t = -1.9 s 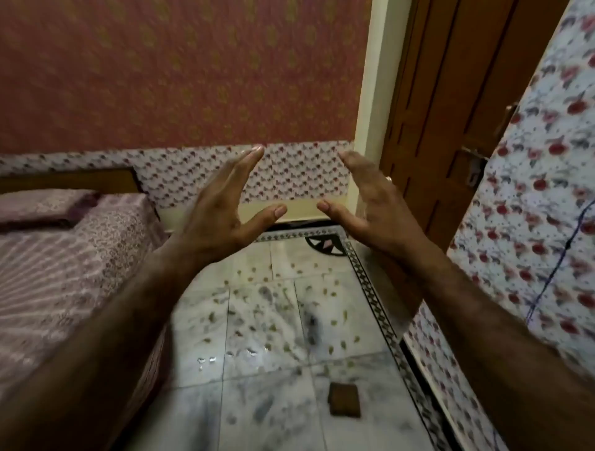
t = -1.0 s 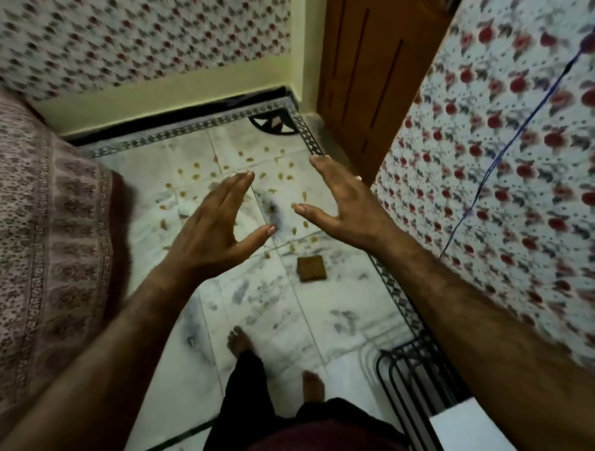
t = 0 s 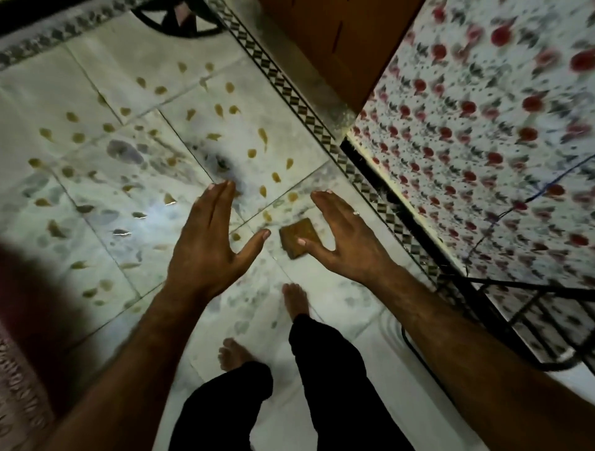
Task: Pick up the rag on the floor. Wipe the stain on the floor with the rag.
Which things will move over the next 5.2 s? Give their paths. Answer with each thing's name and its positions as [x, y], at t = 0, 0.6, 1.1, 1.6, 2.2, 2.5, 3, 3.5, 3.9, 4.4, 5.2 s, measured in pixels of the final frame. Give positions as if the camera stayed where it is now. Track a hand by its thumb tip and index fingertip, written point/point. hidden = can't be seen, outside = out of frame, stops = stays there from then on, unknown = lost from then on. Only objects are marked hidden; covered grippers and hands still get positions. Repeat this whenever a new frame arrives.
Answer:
mustard-brown folded rag: [299, 237] [299, 237] [298, 237] [282, 233] [271, 214] [284, 202] [313, 246] [270, 209] [284, 225] [234, 225] [226, 251]
left hand: [264, 230]/[228, 182] [274, 230]/[257, 208] [269, 233]/[254, 214] [260, 235]/[248, 220] [263, 242]/[254, 228] [266, 248]/[259, 232] [266, 249]/[259, 233] [259, 254]/[252, 239] [239, 260]/[226, 249] [228, 266]/[212, 259] [203, 278]/[183, 281]
right hand: [303, 239]/[317, 195] [287, 234]/[292, 212] [291, 247]/[288, 230] [272, 246]/[267, 228] [264, 224]/[258, 209] [276, 211]/[273, 194] [303, 251]/[308, 235] [264, 218]/[258, 201] [277, 234]/[273, 217] [231, 239]/[219, 226] [224, 266]/[209, 256]

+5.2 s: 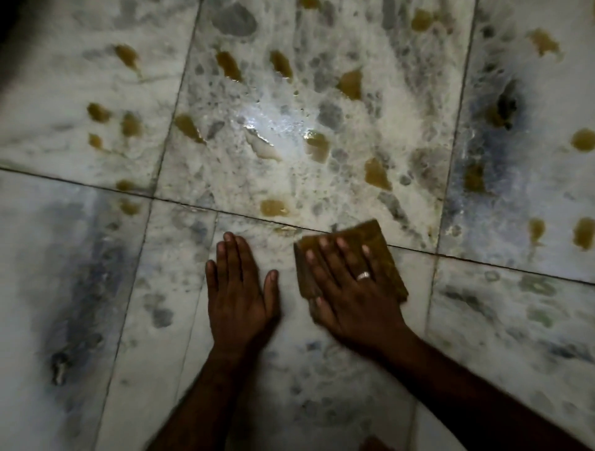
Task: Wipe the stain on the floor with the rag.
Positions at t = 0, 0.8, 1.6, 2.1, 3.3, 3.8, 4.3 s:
mustard-brown folded rag: [350, 268] [317, 251] [327, 231] [285, 149] [322, 189] [319, 186] [270, 187]
left hand: [268, 271]/[235, 240] [246, 260]/[214, 230] [211, 213]/[189, 182] [208, 212]/[185, 180] [203, 214]/[185, 184] [208, 215]/[186, 184] [211, 216]/[185, 184]
right hand: [322, 289]/[316, 247] [294, 281]/[279, 239] [304, 258]/[297, 215] [268, 170]/[262, 130] [329, 219]/[299, 163] [322, 225]/[295, 165] [264, 210]/[245, 189]

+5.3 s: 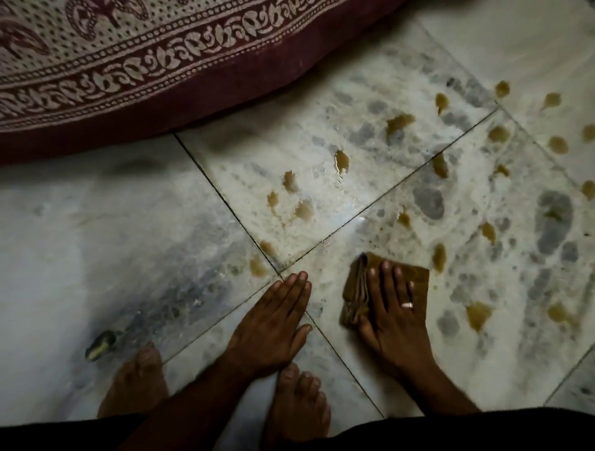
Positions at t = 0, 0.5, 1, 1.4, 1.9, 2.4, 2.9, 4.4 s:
mustard-brown folded rag: [387, 294] [359, 239] [327, 306] [285, 216] [310, 285] [271, 233] [273, 187] [356, 152]
left hand: [307, 323]/[304, 281] [302, 325]/[299, 284] [257, 315]/[243, 278] [225, 299]/[204, 266] [231, 291]/[206, 257] [235, 282]/[210, 251] [237, 265]/[213, 235] [279, 179]/[264, 151]
right hand: [363, 314]/[377, 274] [337, 253]/[333, 220] [295, 346]/[283, 307] [255, 242]/[249, 200] [281, 319]/[267, 276] [253, 256]/[235, 223] [248, 196]/[241, 169] [336, 154]/[342, 128]

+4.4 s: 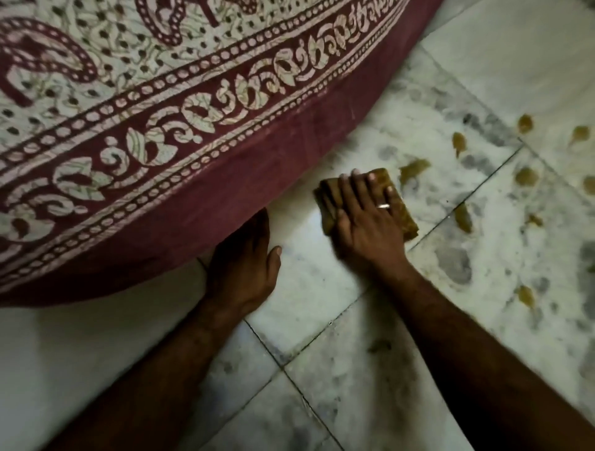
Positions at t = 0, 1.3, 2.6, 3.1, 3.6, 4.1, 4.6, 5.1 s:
mustard-brown folded rag: [366, 209] [402, 236] [509, 410] [460, 338] outside outside outside outside
left hand: [277, 246]/[258, 211] [342, 241]/[341, 209] [386, 286]/[382, 247] [397, 314]/[394, 276] [447, 379]/[450, 337] [498, 421]/[492, 362] outside/[490, 409] outside/[483, 413]
right hand: [343, 213]/[348, 180] [373, 234]/[383, 202] [483, 402]/[502, 371] [429, 340]/[441, 303] outside/[509, 448] outside outside outside

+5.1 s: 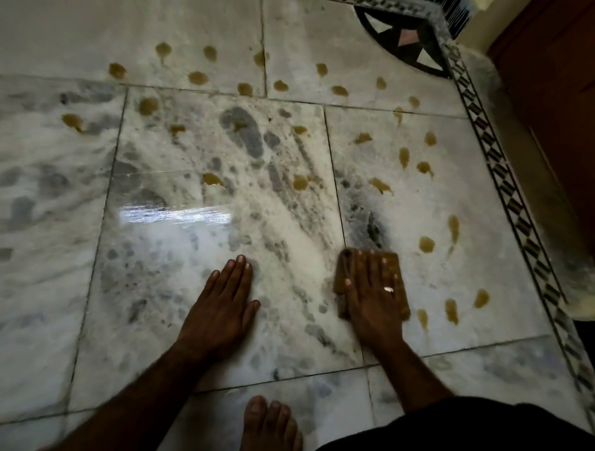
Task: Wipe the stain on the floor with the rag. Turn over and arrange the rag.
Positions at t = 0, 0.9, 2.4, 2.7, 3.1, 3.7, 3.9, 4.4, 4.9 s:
mustard-brown folded rag: [371, 285] [396, 272] [429, 249] [486, 266] [475, 351] [391, 349] [378, 342] [370, 342] [371, 332]
left hand: [259, 295]/[245, 268] [319, 259]/[307, 229] [381, 263]/[380, 236] [381, 264]/[381, 238] [382, 268]/[376, 243] [377, 301]/[362, 262] [356, 298]/[353, 268] [351, 322]/[357, 283] [348, 348]/[374, 293]
right hand: [354, 283]/[364, 256] [382, 267]/[394, 245] [409, 248]/[418, 226] [470, 256]/[490, 244] [464, 327]/[484, 334] [377, 326]/[390, 310] [368, 315]/[369, 298] [384, 342]/[397, 340] [395, 310]/[417, 300]

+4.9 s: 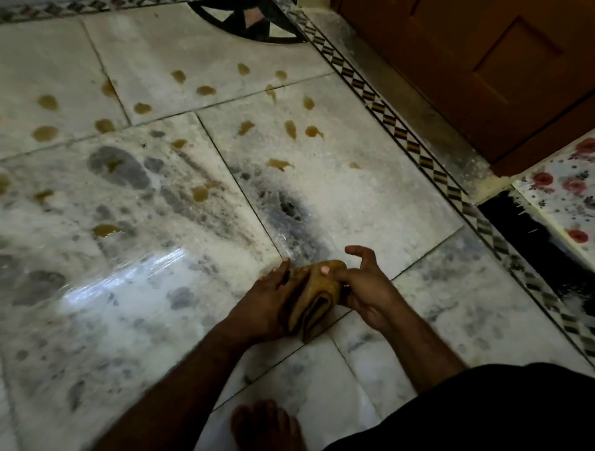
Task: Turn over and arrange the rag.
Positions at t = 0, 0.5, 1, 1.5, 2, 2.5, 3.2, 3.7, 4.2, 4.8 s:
mustard-brown folded rag: [313, 298] [307, 274] [305, 271] [281, 261] [299, 240] [318, 234] [319, 244] [290, 217] [287, 206] [290, 195]
left hand: [301, 322]/[304, 263] [293, 249]/[304, 252] [308, 242]/[299, 250] [249, 182]/[292, 233] [292, 239]/[290, 212] [304, 241]/[295, 194] [302, 225]/[294, 216] [236, 222]/[227, 208] [254, 217]/[254, 208] [281, 165]/[291, 180]
right hand: [322, 270]/[341, 251] [318, 253]/[311, 255] [313, 272]/[307, 256] [313, 278]/[290, 253] [319, 246]/[316, 220] [334, 241]/[352, 195] [339, 236]/[340, 224] [299, 221]/[295, 206] [281, 230]/[289, 223] [285, 224]/[298, 192]

